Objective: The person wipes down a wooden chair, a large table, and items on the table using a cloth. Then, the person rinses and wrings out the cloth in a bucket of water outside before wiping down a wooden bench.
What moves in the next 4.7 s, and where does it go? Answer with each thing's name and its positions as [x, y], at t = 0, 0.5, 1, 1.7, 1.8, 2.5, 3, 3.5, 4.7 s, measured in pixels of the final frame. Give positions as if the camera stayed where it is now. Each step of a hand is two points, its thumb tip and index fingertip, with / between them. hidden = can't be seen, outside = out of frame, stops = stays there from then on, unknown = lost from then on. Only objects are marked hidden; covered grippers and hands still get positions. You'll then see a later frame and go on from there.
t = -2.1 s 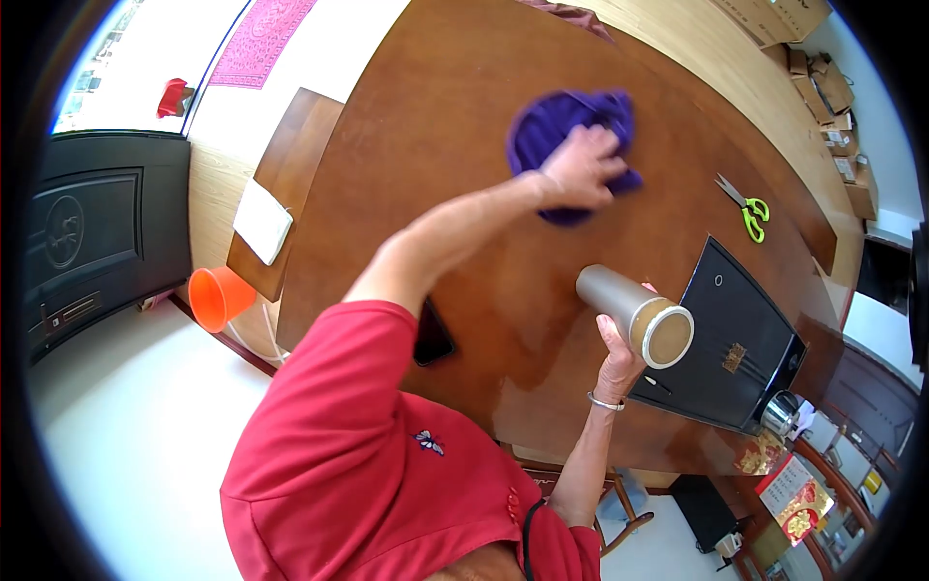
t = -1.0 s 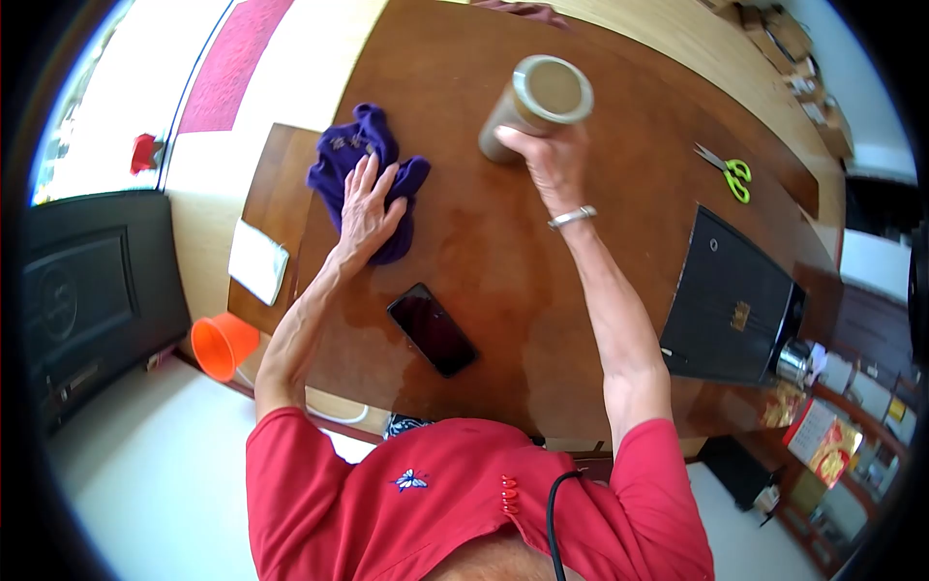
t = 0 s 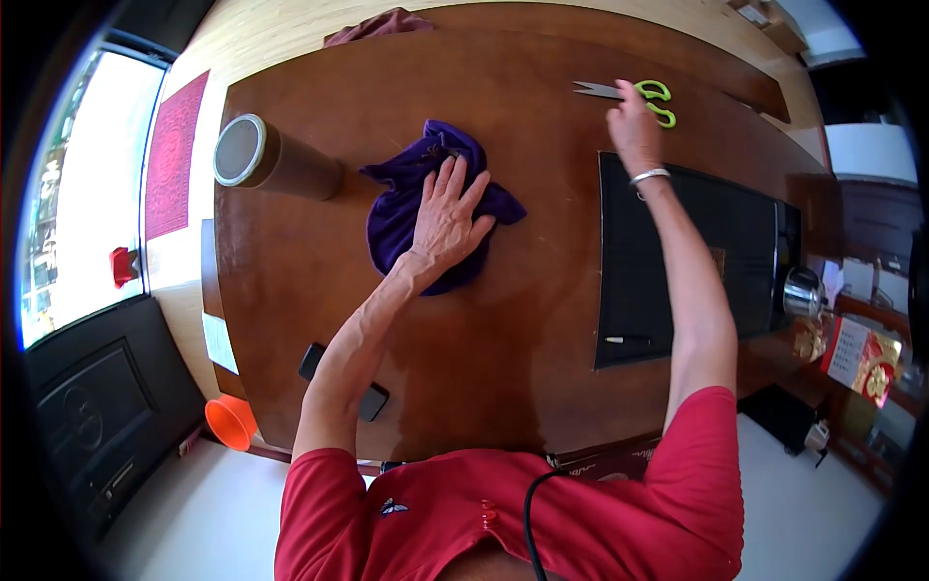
purple cloth: [433, 203] [376, 104] [582, 78] [668, 118] [611, 99] [539, 213] [544, 293] [529, 383] [712, 312]
green-handled scissors: [633, 96] [625, 95] [749, 206] [736, 391] [734, 389] [731, 366] [734, 359] [735, 354] [731, 366]
left hand: [488, 219]/[484, 174] [423, 60]/[393, 45] [640, 73]/[627, 49] [690, 136]/[694, 122] [636, 113]/[641, 94] [604, 206]/[603, 171] [597, 323]/[598, 290] [568, 427]/[574, 400] [736, 339]/[750, 320]
right hand: [620, 109]/[619, 84] [664, 110]/[651, 89] [746, 215]/[746, 196] [723, 386]/[726, 390] [723, 384]/[726, 389] [721, 379]/[728, 378] [723, 376]/[730, 374] [724, 369]/[730, 371] [723, 381]/[729, 378]

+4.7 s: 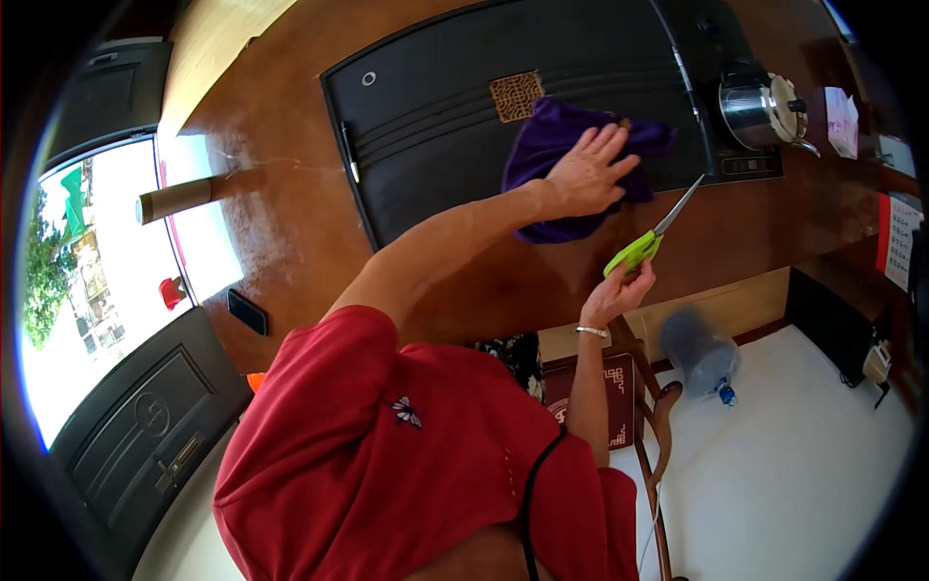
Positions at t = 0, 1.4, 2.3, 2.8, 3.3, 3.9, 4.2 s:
purple cloth: [573, 163] [638, 81] [512, 66] [526, 63] stops
green-handled scissors: [649, 240] [658, 233] [651, 231] [648, 230] [647, 225] [647, 218] [647, 216]
black pen with silver tip: [350, 153] [350, 153] [350, 153] [350, 153] [350, 153] [455, 101] [340, 168]
clear pen with black grip: hidden outside outside outside [441, 81] [435, 95] [316, 183]
left hand: [620, 191]/[636, 157] [691, 102]/[706, 77] [568, 53]/[569, 31] outside [447, 100]/[444, 109] [450, 108]/[438, 116] [342, 187]/[340, 193]
right hand: [625, 262]/[642, 258] [640, 254]/[659, 246] [639, 251]/[659, 243] [636, 254]/[658, 243] [633, 252]/[652, 246] [633, 247]/[654, 239] [635, 246]/[655, 239]

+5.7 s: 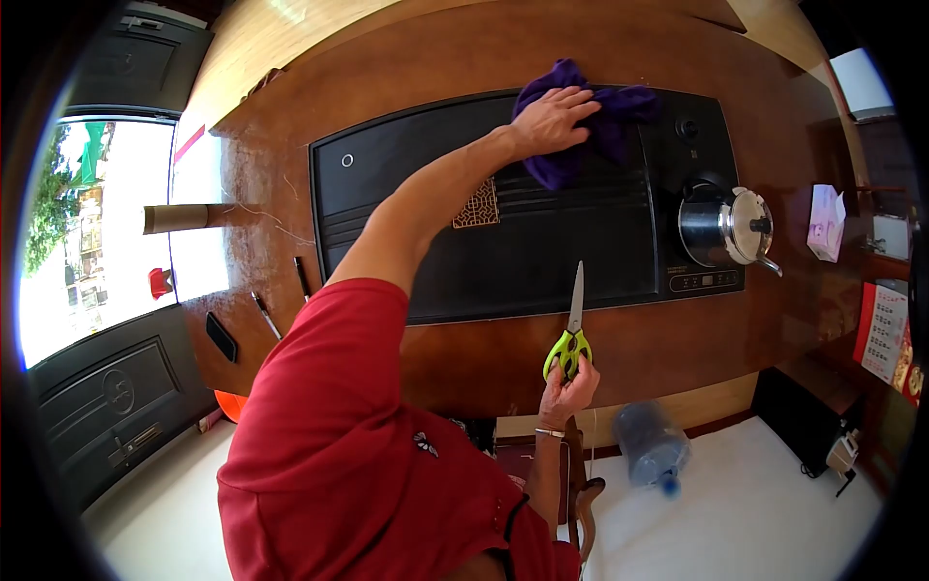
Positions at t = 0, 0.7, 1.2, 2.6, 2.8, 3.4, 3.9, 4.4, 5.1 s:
purple cloth: [573, 123] [547, 87] [392, 151] [339, 156] [340, 209] [433, 215] [353, 220] [441, 198] [364, 213]
left hand: [584, 132]/[597, 104] [587, 107]/[579, 80] [387, 172]/[385, 139] [337, 160]/[330, 136] [348, 225]/[334, 204] [453, 252]/[466, 231] [351, 242]/[354, 218] [451, 227]/[461, 219] [364, 240]/[380, 220]

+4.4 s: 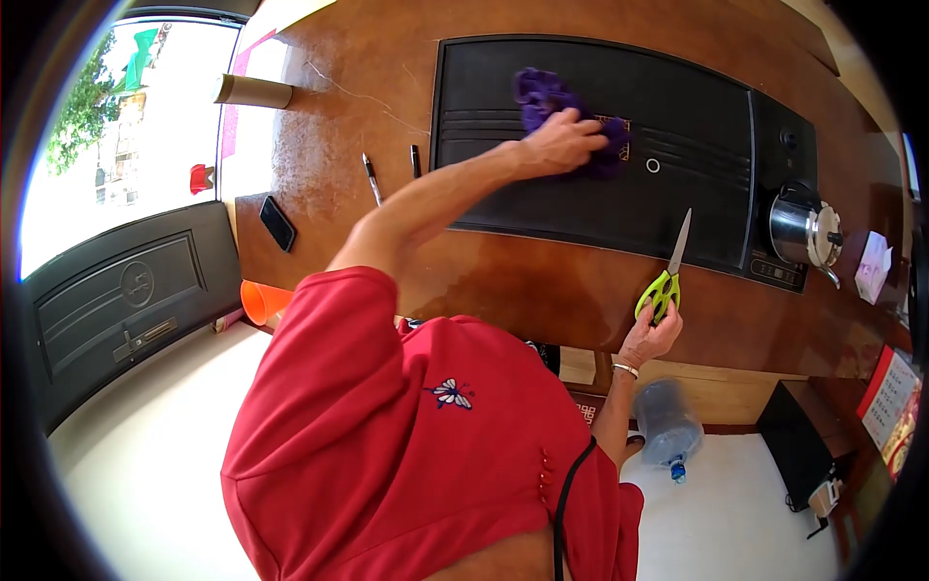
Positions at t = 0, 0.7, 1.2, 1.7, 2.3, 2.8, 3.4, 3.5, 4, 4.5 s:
purple cloth: [569, 125] [489, 118] [671, 121] [700, 124] [650, 119] [722, 148] [624, 123] [633, 126] [724, 150] [641, 118]
left hand: [582, 153]/[593, 148] [488, 141]/[513, 126] [685, 152]/[707, 151] [689, 137]/[710, 144] [647, 140]/[672, 144] [708, 162]/[727, 178] [601, 143]/[629, 151] [619, 146]/[648, 154] [729, 176]/[747, 183] [627, 137]/[657, 134]

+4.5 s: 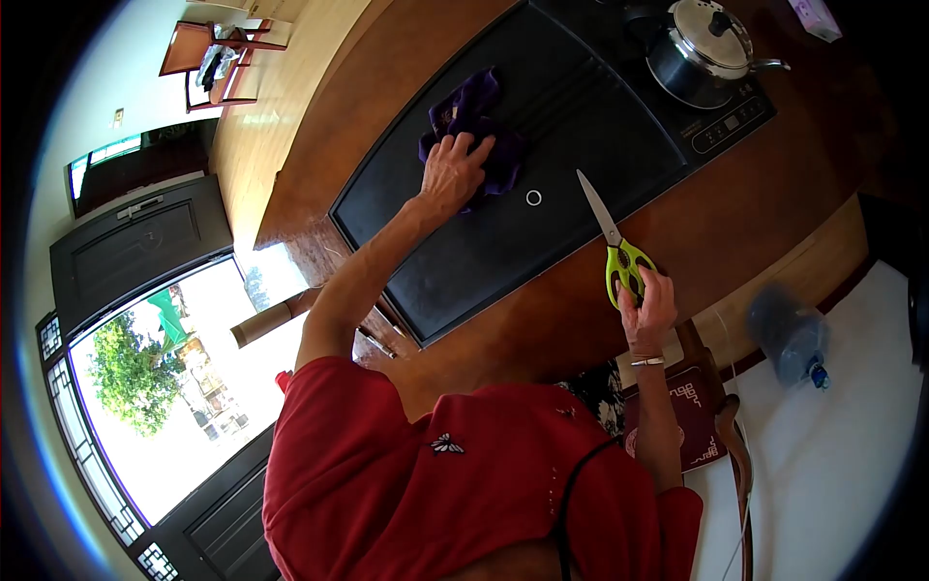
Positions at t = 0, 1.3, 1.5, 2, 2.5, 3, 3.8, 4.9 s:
purple cloth: [470, 141] [401, 233] [394, 248] [392, 247] [425, 211] [389, 253] [411, 268] [357, 375]
green-handled scissors: [618, 247] [618, 245] [618, 245] [619, 245] [617, 249] [574, 170] [540, 108] [544, 109]
left hand: [478, 166]/[495, 137] [418, 255]/[419, 227] [425, 253]/[418, 231] [409, 258]/[405, 237] [464, 207]/[459, 191] [396, 255]/[393, 245] [450, 276]/[444, 270] [373, 373]/[352, 368]
right hand: [623, 282]/[642, 266] [621, 281]/[639, 265] [622, 281]/[638, 265] [622, 279]/[641, 265] [620, 281]/[637, 265] [591, 208]/[604, 187] [557, 137]/[572, 118] [382, 326]/[389, 319]

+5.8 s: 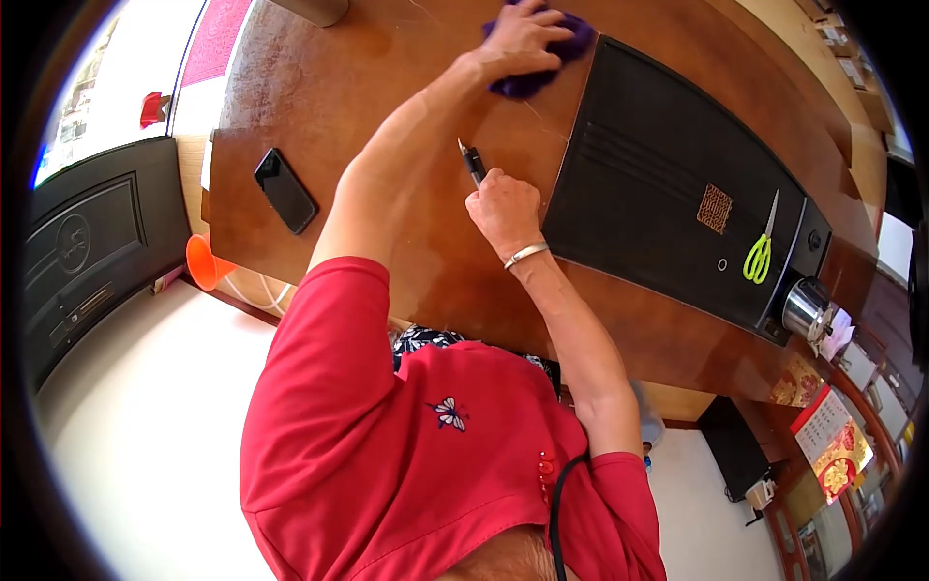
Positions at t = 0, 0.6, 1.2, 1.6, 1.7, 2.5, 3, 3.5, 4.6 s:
purple cloth: [540, 48] [494, 211] [610, 280] [730, 316] [749, 323] [696, 307] [798, 108] [819, 145] [820, 189]
black pen with silver tip: [480, 170] [608, 172] [597, 159] [736, 153] stops
clear pen with black grip: [473, 167] [610, 180] [687, 208] [798, 302] [798, 302] [798, 302] [798, 302] [798, 302] hidden
left hand: [551, 59]/[565, 32] [488, 262]/[519, 233] [595, 335]/[630, 324] [720, 350]/[741, 344] [740, 349]/[759, 343] [683, 329]/[706, 319] [811, 101]/[804, 84] [822, 166]/[824, 144] [818, 203]/[827, 189]
right hand: [487, 191]/[495, 194] [603, 187]/[611, 195] [634, 202]/[648, 212] [754, 357]/[753, 356] [748, 383]/[746, 381] [746, 380]/[751, 379] [771, 371]/[778, 371] stops

